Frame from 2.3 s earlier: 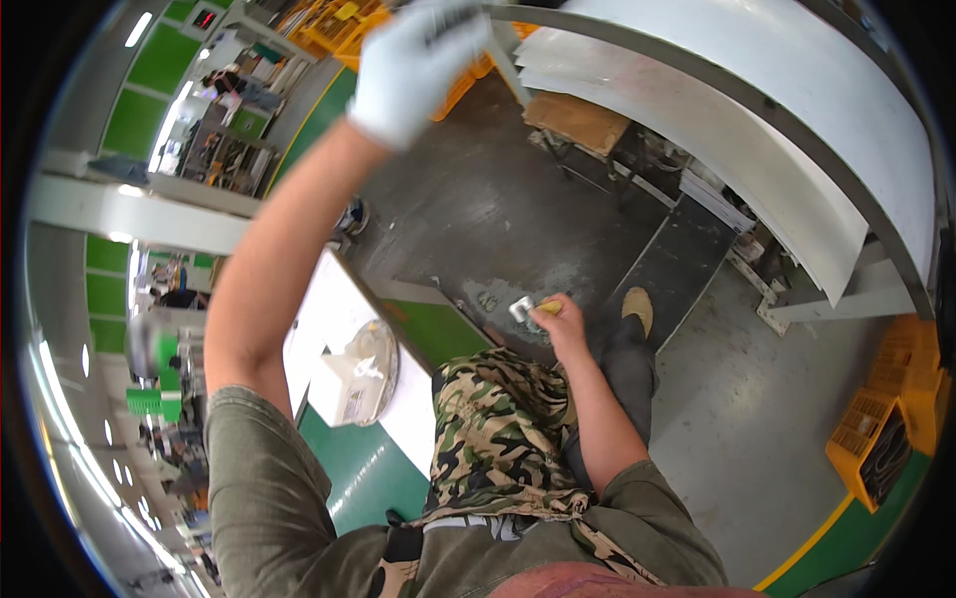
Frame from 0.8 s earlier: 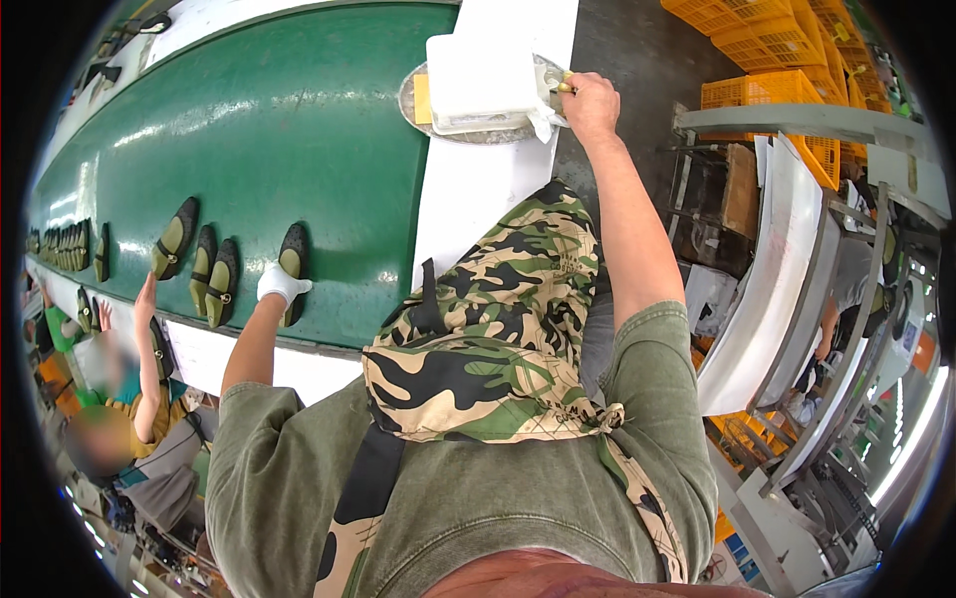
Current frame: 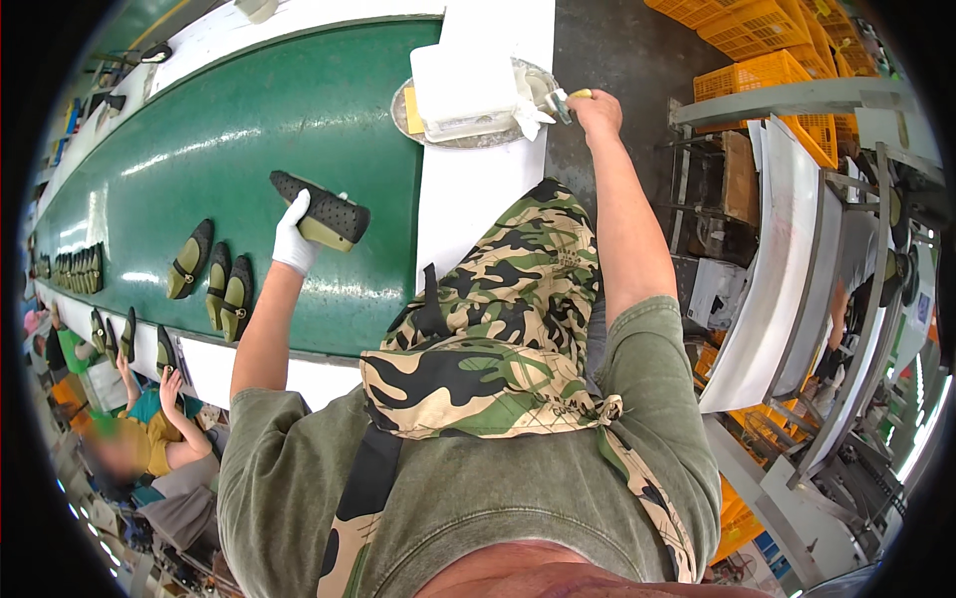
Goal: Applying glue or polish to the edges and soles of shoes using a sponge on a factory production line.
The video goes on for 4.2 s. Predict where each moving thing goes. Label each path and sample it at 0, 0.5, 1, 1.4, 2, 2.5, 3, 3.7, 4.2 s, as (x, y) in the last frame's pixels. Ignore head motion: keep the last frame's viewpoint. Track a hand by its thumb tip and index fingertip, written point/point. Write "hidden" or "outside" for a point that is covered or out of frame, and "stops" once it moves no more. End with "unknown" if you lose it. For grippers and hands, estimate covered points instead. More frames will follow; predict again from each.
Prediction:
yellow-handled sponge brush: (568, 100) (570, 114) (550, 147) (534, 186) (606, 165) (574, 184) (602, 176) (630, 298) (675, 279)
black dotted shoe on green last: (321, 211) (392, 144) (432, 181) (451, 174) (512, 198) (493, 220) (506, 222) (592, 233) (777, 239)
left hand: (308, 191)/(323, 188) (436, 174)/(421, 106) (470, 179)/(495, 149) (491, 190)/(496, 141) (509, 261)/(535, 179) (480, 236)/(538, 166) (496, 227)/(546, 163) (607, 227)/(624, 202) (796, 259)/(797, 202)
right hand: (566, 101)/(575, 100) (574, 113)/(581, 108) (543, 146)/(561, 139) (525, 184)/(551, 172) (599, 158)/(621, 151) (565, 189)/(593, 186) (591, 187)/(611, 182) (623, 307)/(638, 304) (671, 284)/(677, 286)

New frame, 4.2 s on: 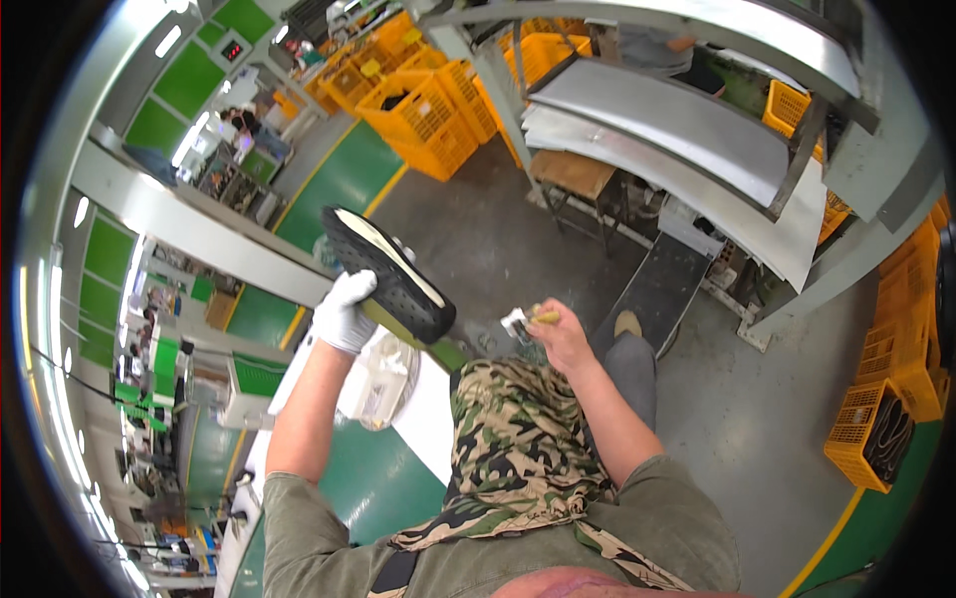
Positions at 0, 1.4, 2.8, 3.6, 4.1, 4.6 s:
yellow-handled sponge brush: (529, 320) (561, 319) (492, 320) (398, 386) (356, 423) (360, 417)
black dotted shoe on green last: hidden hidden (408, 562) (305, 467) (298, 471) (297, 469)
left hand: (371, 279)/(389, 238) (604, 39)/(591, 31) (431, 555)/(427, 573) (396, 444)/(376, 424) (390, 441)/(360, 421) (388, 437)/(362, 416)
right hand: (530, 326)/(541, 318) (564, 324)/(570, 321) (495, 310)/(493, 312) (393, 392)/(397, 382) (352, 426)/(357, 414) (354, 421)/(358, 411)

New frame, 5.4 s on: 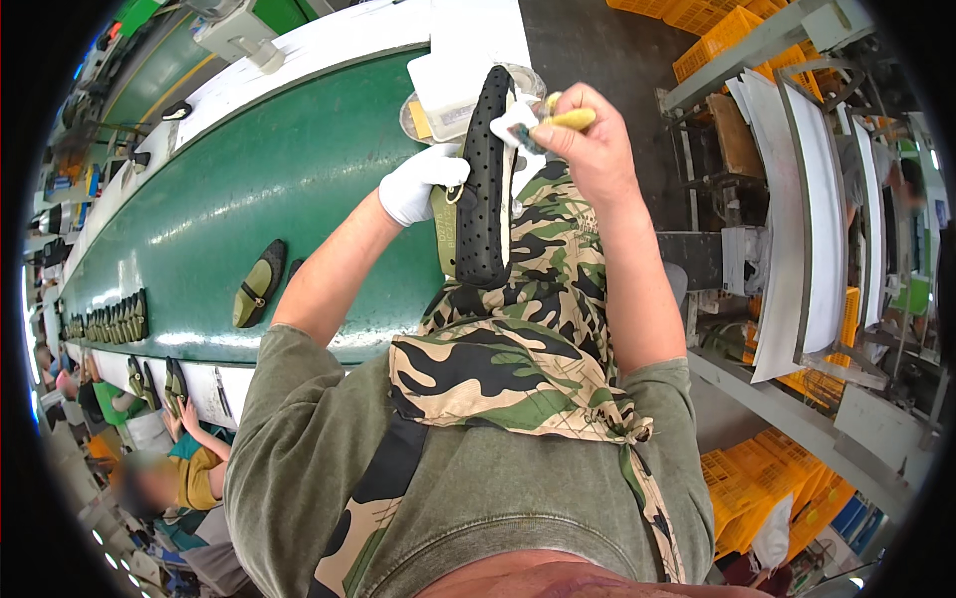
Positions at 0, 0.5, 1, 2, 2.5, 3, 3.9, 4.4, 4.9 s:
yellow-handled sponge brush: (542, 126) (550, 190) (583, 202) (659, 229) (662, 224) (665, 229) (632, 156) (545, 80) (532, 85)
black dotted shoe on green last: (481, 179) (493, 166) (514, 159) hidden hidden hidden hidden hidden hidden
black dotted shoe on green last: (294, 271) hidden hidden hidden hidden hidden (326, 309) (329, 316) (346, 314)
left hand: (468, 169)/(506, 152) (473, 132)/(510, 138) (500, 121)/(531, 122) unknown
right hand: (536, 122)/(560, 118) (546, 190)/(570, 181) (576, 215)/(599, 206) (655, 227)/(661, 232) (661, 224)/(663, 228) (665, 227)/(665, 229) (636, 159)/(642, 155) (546, 85)/(552, 77) (538, 86)/(534, 82)

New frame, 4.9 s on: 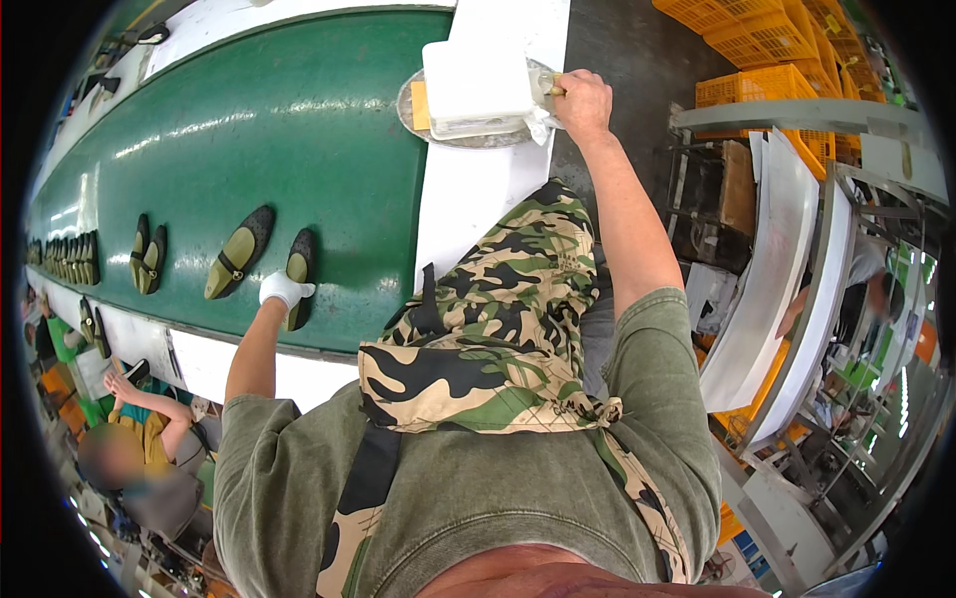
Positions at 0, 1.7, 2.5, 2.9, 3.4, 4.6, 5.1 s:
yellow-handled sponge brush: (554, 90) (518, 222) (553, 224) (595, 213) (557, 216) (617, 306) (670, 302)
black dotted shoe on green last: (299, 278) (438, 219) (482, 209) (496, 214) (472, 233) (569, 224) (690, 250)
left hand: (311, 289)/(289, 282) (490, 222)/(505, 158) (495, 248)/(509, 186) (490, 280)/(507, 217) (454, 255)/(505, 199) (578, 207)/(595, 194) (713, 257)/(711, 213)
right hand: (561, 93)/(558, 87) (513, 218)/(539, 207) (547, 219)/(572, 212) (585, 206)/(612, 201) (549, 223)/(577, 206) (606, 314)/(626, 312) (664, 307)/(671, 306)

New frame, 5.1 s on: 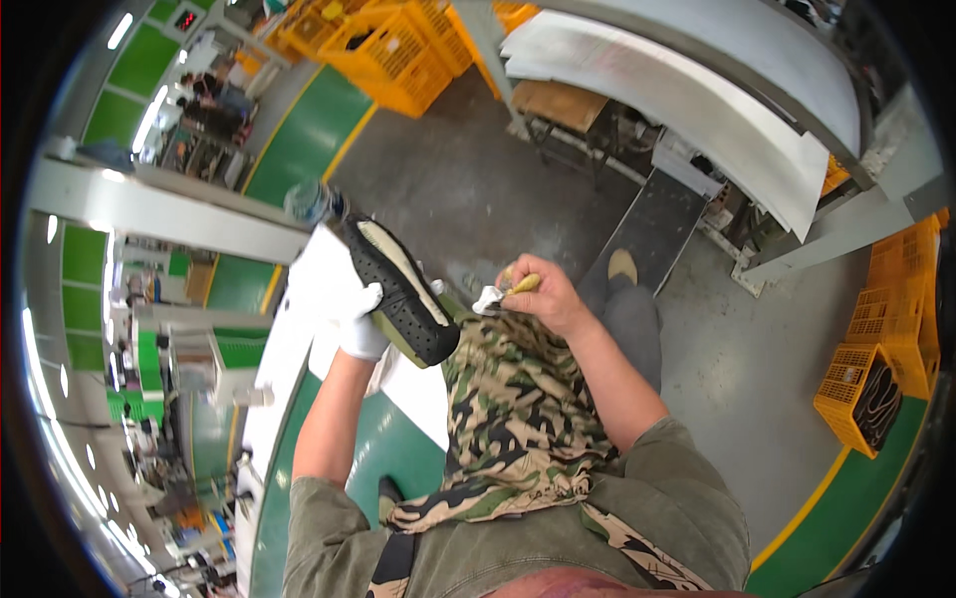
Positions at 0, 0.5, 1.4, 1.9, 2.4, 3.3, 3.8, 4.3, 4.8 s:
yellow-handled sponge brush: (506, 293) (548, 260) (552, 254) (576, 261) (536, 249) (479, 266) (353, 339) (343, 394) (343, 375)
black dotted shoe on green last: (400, 293) outside hidden hidden hidden hidden hidden hidden hidden
black dotted shoe on green last: (388, 498) (388, 498) (388, 498) (388, 498) (404, 495) (372, 437) (366, 422) (369, 425) (389, 410)
left hand: (379, 291)/(397, 251) outside outside (372, 474)/(367, 475) (410, 513)/(393, 507) (350, 452)/(359, 428) (370, 415)/(333, 391) (326, 415)/(339, 386) (337, 397)/(351, 376)
right hand: (504, 304)/(518, 289) (545, 262)/(554, 256) (550, 256)/(557, 255) (578, 254)/(577, 257) (537, 240)/(538, 237) (474, 266)/(481, 259) (351, 345)/(356, 332) (340, 398)/(344, 386) (344, 385)/(348, 372)

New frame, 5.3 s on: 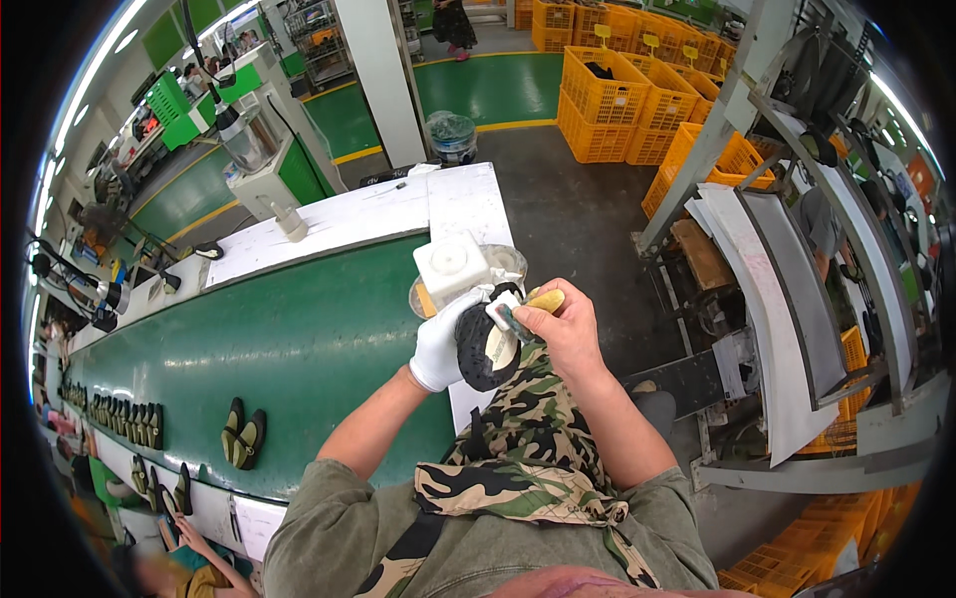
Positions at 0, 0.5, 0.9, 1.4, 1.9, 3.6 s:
yellow-handled sponge brush: (524, 309) (526, 294) (529, 263) (531, 251) (531, 257) (687, 344)
black dotted shoe on green last: (488, 338) (493, 322) (497, 327) (482, 348) (488, 350) (676, 247)
left hand: (493, 339)/(485, 301) (506, 340)/(503, 291) (490, 382)/(502, 323) (464, 348)/(496, 321) (468, 330)/(498, 318) (666, 197)/(671, 209)
right hand: (517, 311)/(533, 307) (519, 291)/(533, 286) (520, 259)/(533, 255) (525, 252)/(542, 250) (525, 261)/(541, 258) (683, 348)/(691, 350)

